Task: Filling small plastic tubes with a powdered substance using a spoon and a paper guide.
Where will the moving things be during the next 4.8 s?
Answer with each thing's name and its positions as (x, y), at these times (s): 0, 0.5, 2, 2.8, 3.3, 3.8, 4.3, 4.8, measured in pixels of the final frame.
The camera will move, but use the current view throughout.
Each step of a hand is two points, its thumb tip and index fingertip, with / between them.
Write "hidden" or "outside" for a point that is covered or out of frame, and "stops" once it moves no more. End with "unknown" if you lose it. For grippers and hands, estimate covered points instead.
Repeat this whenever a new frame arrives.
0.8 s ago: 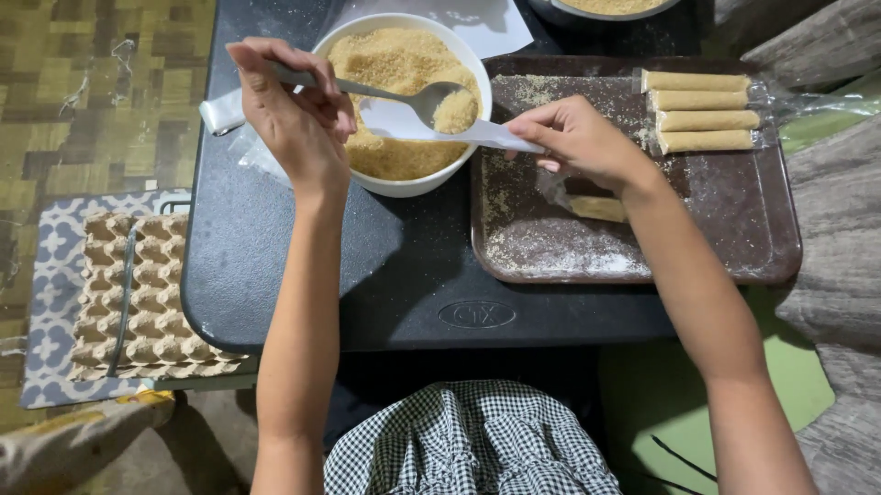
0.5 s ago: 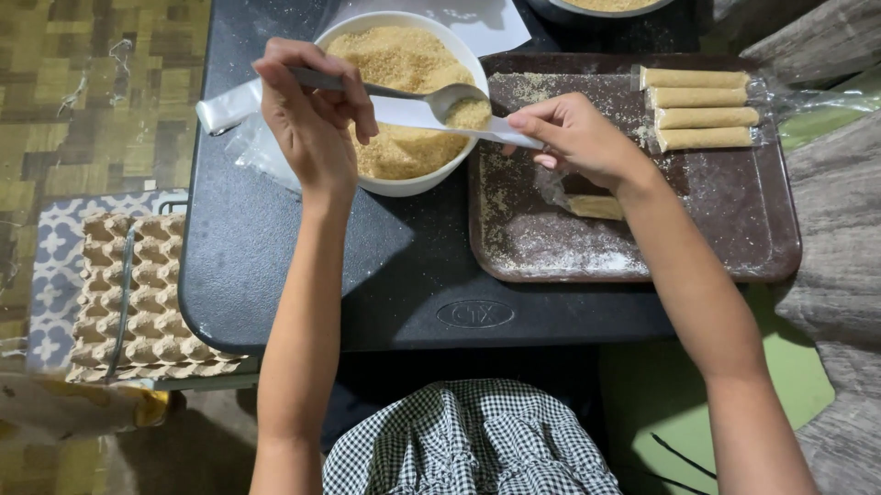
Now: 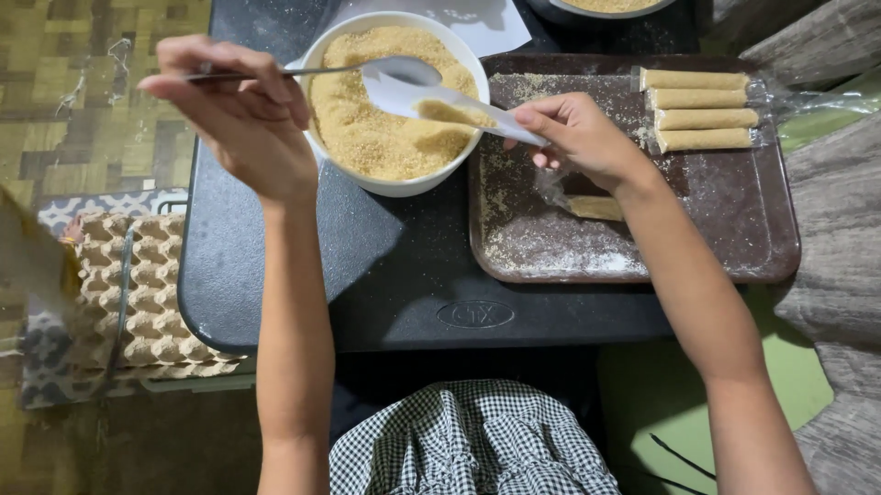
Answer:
metal spoon: (330, 70) (271, 43) (276, 48) (320, 73) (341, 103) (321, 100) (352, 83) (391, 84)
white paper funnel guide: (447, 107) (466, 56) (682, 17) (578, 13) (468, 86) (467, 78) (449, 117) (444, 116)
clear plastic tube partly filled with powder: (585, 205) (583, 204) (611, 155) (626, 176) (562, 195) (562, 194) (558, 201) (556, 200)
left hand: (159, 93)/(231, 65) (107, 100)/(158, 65) (113, 94)/(174, 60) (193, 68)/(265, 64) (241, 45)/(299, 68) (168, 50)/(240, 63) (199, 43)/(269, 51) (254, 57)/(319, 53)
right hand: (515, 120)/(497, 129) (533, 91)/(510, 111) (673, 1)/(657, 20) (631, 18)/(621, 65) (526, 103)/(512, 118) (528, 98)/(513, 118) (498, 125)/(488, 144) (497, 125)/(490, 147)

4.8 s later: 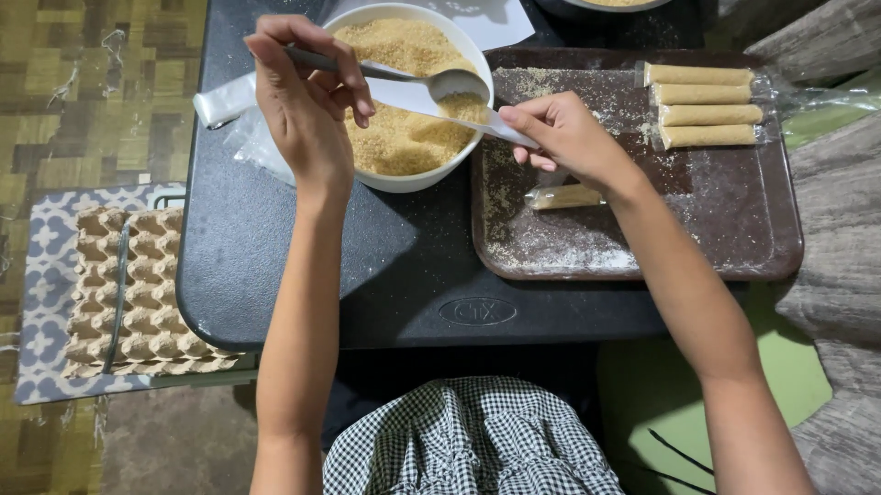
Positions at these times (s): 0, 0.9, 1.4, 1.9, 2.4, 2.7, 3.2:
metal spoon: (396, 77) (241, 34) (258, 37) (261, 40) (271, 39) (293, 46) (355, 84)
white paper funnel guide: (447, 110) (470, 46) (516, 13) (554, 10) outside outside (643, 1)
clear plastic tube partly filled with powder: (560, 197) (560, 194) (560, 187) (559, 183) (597, 150) (625, 132) (633, 196)
left hand: (256, 48)/(322, 45) (69, 106)/(124, 67) (81, 93)/(142, 59) (87, 92)/(149, 59) (98, 88)/(169, 57) (135, 61)/(208, 39) (267, 48)/(319, 62)
right hand: (502, 120)/(494, 142) (543, 81)/(513, 108) (565, 67)/(516, 67) (565, 62)/(527, 57) outside outside outside/(624, 15)

